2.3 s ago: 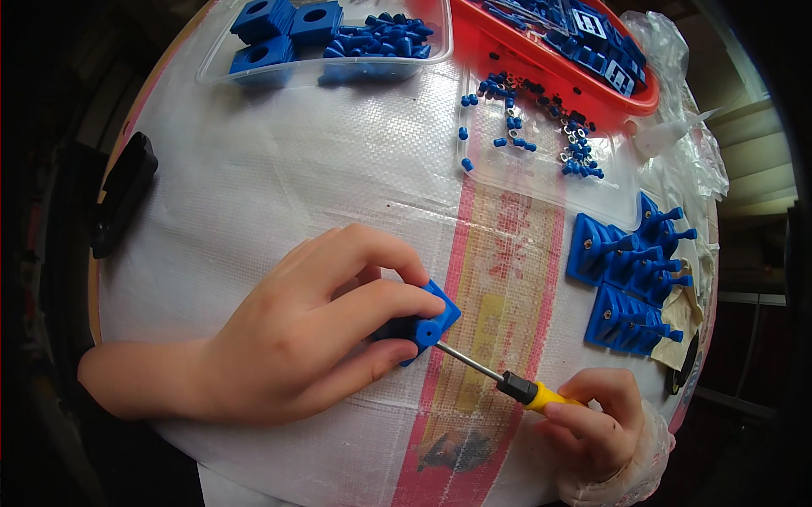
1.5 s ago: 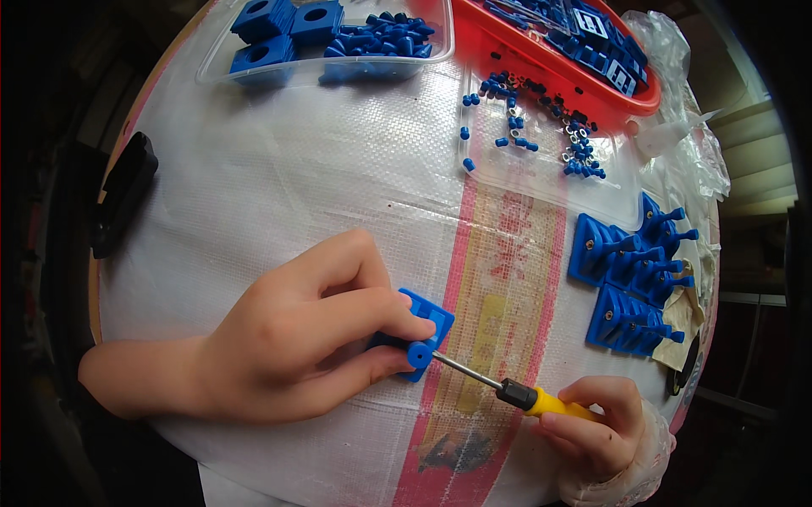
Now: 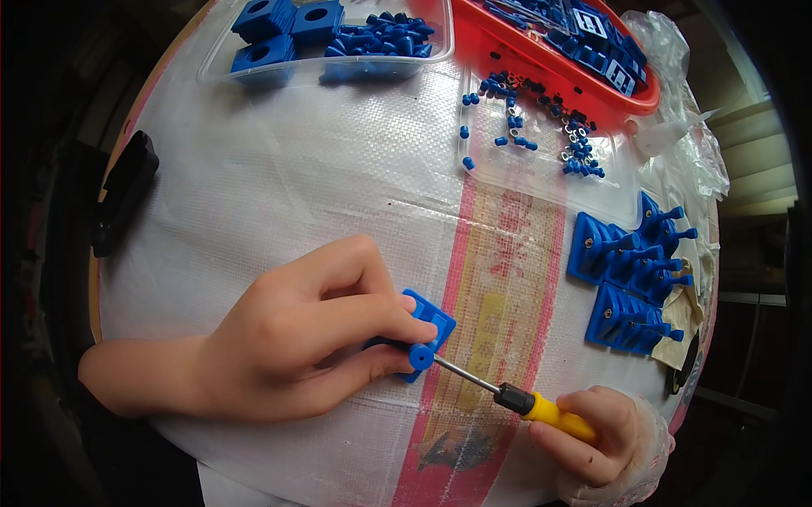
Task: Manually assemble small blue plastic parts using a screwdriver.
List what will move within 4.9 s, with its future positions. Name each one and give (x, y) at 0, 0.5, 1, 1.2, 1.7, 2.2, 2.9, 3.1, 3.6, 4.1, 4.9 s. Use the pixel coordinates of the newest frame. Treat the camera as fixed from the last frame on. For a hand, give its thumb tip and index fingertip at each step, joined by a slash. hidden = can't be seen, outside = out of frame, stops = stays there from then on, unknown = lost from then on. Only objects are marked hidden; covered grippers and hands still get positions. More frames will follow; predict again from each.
left hand: (396, 361)/(424, 338) (393, 363)/(424, 338) (394, 363)/(424, 337) (394, 363)/(423, 333) (393, 359)/(422, 341) (399, 364)/(425, 336) (395, 368)/(428, 341) (407, 362)/(420, 310) (402, 368)/(417, 317) (404, 369)/(420, 336) (400, 369)/(419, 335)
right hand: (550, 435)/(532, 434) (553, 429)/(532, 419) (552, 428)/(534, 412) (553, 429)/(532, 416) (552, 434)/(527, 424) (552, 429)/(528, 429) (556, 427)/(528, 430) (545, 425)/(538, 417) (548, 429)/(535, 425) (557, 444)/(533, 432) (559, 436)/(532, 432)

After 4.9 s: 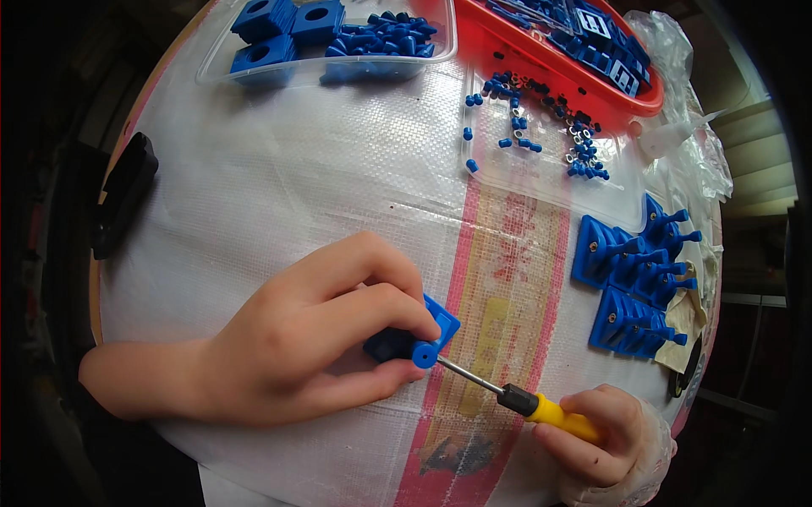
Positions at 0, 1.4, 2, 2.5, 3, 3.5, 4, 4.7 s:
left hand: (402, 374)/(422, 341) (409, 389)/(426, 349) (409, 387)/(426, 347) (403, 383)/(427, 347) (404, 374)/(429, 343) (397, 379)/(425, 346) (403, 388)/(428, 355) (406, 393)/(421, 353)
right hand: (561, 440)/(535, 436) (548, 441)/(553, 431) (566, 437)/(545, 424) (549, 433)/(537, 437) (567, 429)/(536, 442) (553, 438)/(527, 433) (535, 442)/(530, 439) (532, 442)/(522, 437)

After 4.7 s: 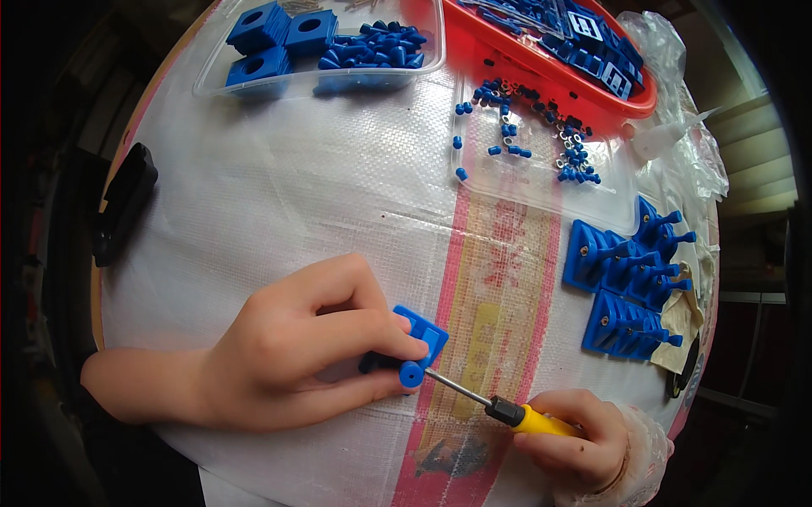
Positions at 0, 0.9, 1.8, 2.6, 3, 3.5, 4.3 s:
right hand: (527, 443)/(516, 437) (529, 438)/(519, 432) (529, 451)/(510, 443) (533, 445)/(509, 438) (534, 446)/(519, 438) (528, 445)/(520, 431) (533, 438)/(566, 397)

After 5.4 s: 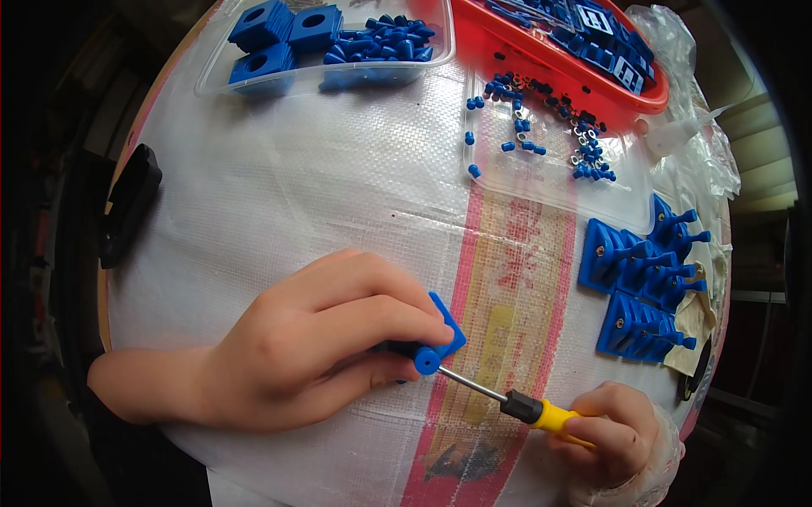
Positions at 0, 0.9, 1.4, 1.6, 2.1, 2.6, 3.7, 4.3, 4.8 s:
blue plastic assembly with square base and knob: (422, 340) (418, 349) (414, 357) (411, 356) (415, 353) (416, 350) stops
left hand: (410, 375)/(435, 341) (409, 391)/(430, 360) (417, 391)/(425, 365) (415, 395)/(423, 364) (398, 379)/(425, 348) (399, 377)/(415, 350) stops
right hand: (545, 447)/(566, 423) (538, 446)/(553, 419) (541, 437)/(539, 424) (544, 426)/(542, 412) (548, 422)/(546, 405) (553, 425)/(549, 419) (562, 431)/(541, 425) (563, 435)/(545, 430) (553, 433)/(567, 405)

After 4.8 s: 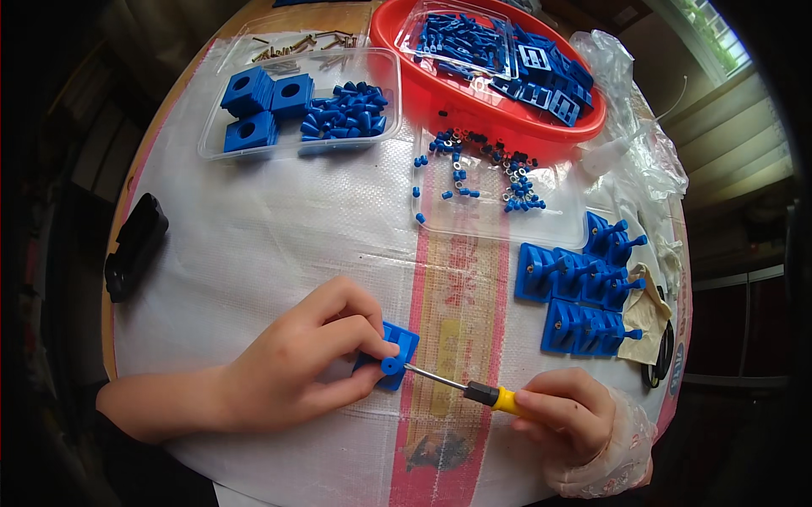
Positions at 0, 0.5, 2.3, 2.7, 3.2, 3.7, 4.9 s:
yellow-handled screwdriver: (482, 394) (481, 398) (490, 408) (491, 408) (486, 416) (491, 403) (488, 415)
blue plastic assembly with square base and knob: (387, 355) (386, 360) (397, 370) (395, 369) (394, 368) (396, 370) (396, 376)
left hand: (371, 381)/(384, 361) (371, 384)/(387, 362) (377, 393)/(402, 373) (379, 395)/(398, 374) (378, 394)/(397, 373) (377, 395)/(403, 375) (379, 401)/(399, 380)
right hand: (513, 422)/(517, 394) (520, 432)/(503, 421) (525, 430)/(521, 413) (533, 435)/(510, 427) (530, 437)/(507, 443) (518, 422)/(521, 407) (521, 434)/(502, 432)

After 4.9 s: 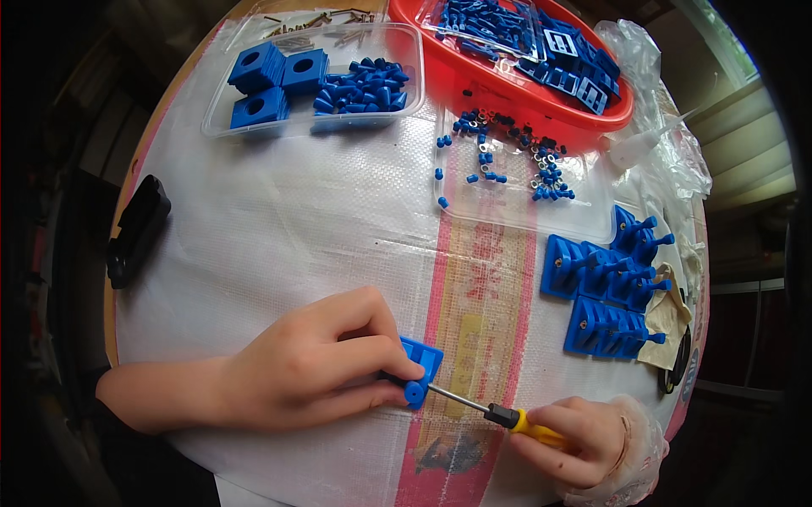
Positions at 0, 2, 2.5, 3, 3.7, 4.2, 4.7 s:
right hand: (536, 437)/(517, 434) (528, 430)/(526, 406) (531, 429)/(526, 408) (529, 434)/(522, 409) (529, 436)/(514, 422) (527, 444)/(508, 432) (528, 438)/(512, 444)

